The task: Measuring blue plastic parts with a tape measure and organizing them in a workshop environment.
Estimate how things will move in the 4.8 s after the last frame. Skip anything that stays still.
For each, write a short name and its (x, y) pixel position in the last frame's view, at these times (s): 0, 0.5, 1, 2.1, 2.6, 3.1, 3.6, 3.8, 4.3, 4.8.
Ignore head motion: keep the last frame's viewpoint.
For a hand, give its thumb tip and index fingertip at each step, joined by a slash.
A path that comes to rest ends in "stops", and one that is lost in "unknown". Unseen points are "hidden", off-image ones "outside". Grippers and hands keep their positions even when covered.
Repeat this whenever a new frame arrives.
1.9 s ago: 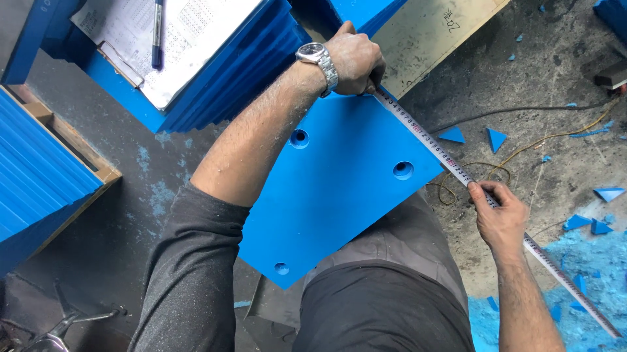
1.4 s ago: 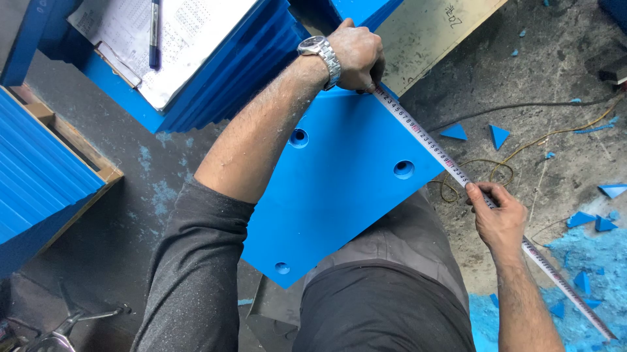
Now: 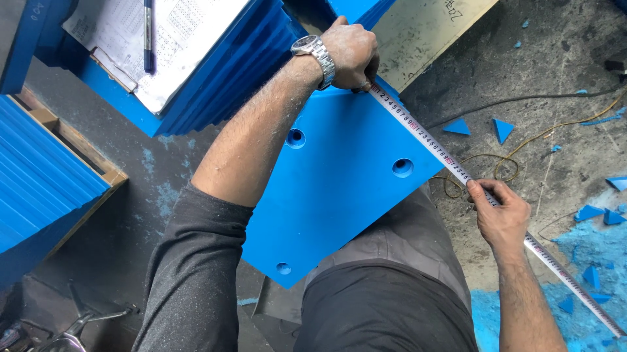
white measuring tape strip: (495, 203) (499, 206) (504, 207) (504, 209) (497, 204) (495, 201) (503, 204) (506, 207) (498, 219) (507, 255)
left hand: (365, 91)/(363, 74) (361, 88)/(365, 70) (363, 85)/(367, 72) (361, 85)/(365, 69) (366, 88)/(365, 72) (366, 87)/(365, 71) (367, 87)/(367, 69) (367, 84)/(366, 70) (404, 107)/(415, 77) (442, 267)/(445, 254)
right hand: (471, 186)/(476, 186) (475, 186)/(478, 186) (474, 185)/(479, 186) (475, 187)/(478, 186) (471, 185)/(477, 184) (472, 185)/(478, 184) (478, 185)/(482, 184) (477, 183)/(480, 182) (493, 201)/(490, 206) (501, 238)/(493, 236)

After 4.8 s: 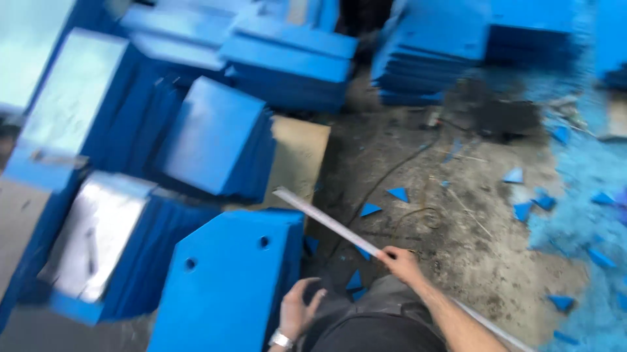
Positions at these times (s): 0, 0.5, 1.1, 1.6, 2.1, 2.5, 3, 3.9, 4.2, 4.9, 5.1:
white measuring tape strip: (402, 265) (501, 273) (594, 273) outside outside outside outside outside outside hidden hidden
left hand: (323, 292)/(319, 281) (439, 213)/(435, 216) (529, 199)/(545, 195) outside outside outside outside outside outside outside outside
right hand: (381, 254)/(382, 258) (536, 308)/(531, 305) outside outside outside outside outside outside outside outside outside

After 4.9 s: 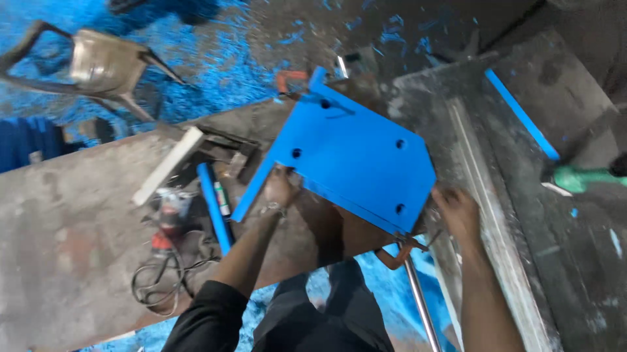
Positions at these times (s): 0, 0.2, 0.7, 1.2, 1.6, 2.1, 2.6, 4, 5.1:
blue four-hole plastic plate with a cut corner: (353, 159) (349, 156) (353, 156) (394, 137) (456, 176) outside outside outside outside
left hand: (299, 184)/(288, 165) (296, 162)/(278, 152) (291, 157)/(272, 151) (314, 148)/(292, 144) (325, 163)/(318, 136) (336, 333)/(338, 322) (367, 333)/(360, 318) outside outside
right hand: (431, 194)/(439, 196) (416, 158)/(430, 153) (406, 139)/(426, 141) (468, 140)/(501, 137) (577, 221)/(581, 214) outside outside outside outside

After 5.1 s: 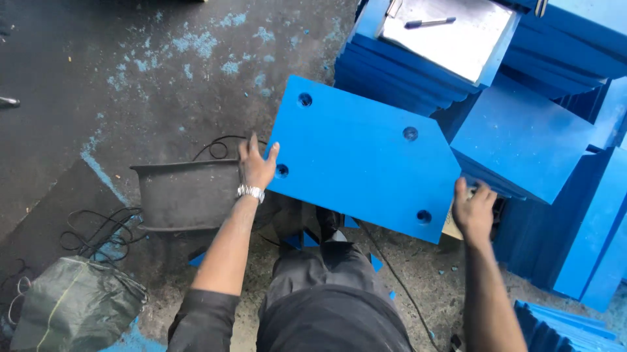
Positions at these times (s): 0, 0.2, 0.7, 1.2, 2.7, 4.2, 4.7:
blue four-hole plastic plate with a cut corner: (358, 159) (361, 157) (358, 153) (352, 135) (352, 135) (352, 135) hidden
left hand: (275, 144)/(256, 131) (285, 152)/(269, 144) (279, 142)/(266, 139) (214, 258)/(211, 249) outside outside outside
right hand: (460, 180)/(477, 183) (428, 195)/(443, 196) (419, 197)/(447, 202) (272, 183)/(273, 170) outside outside outside

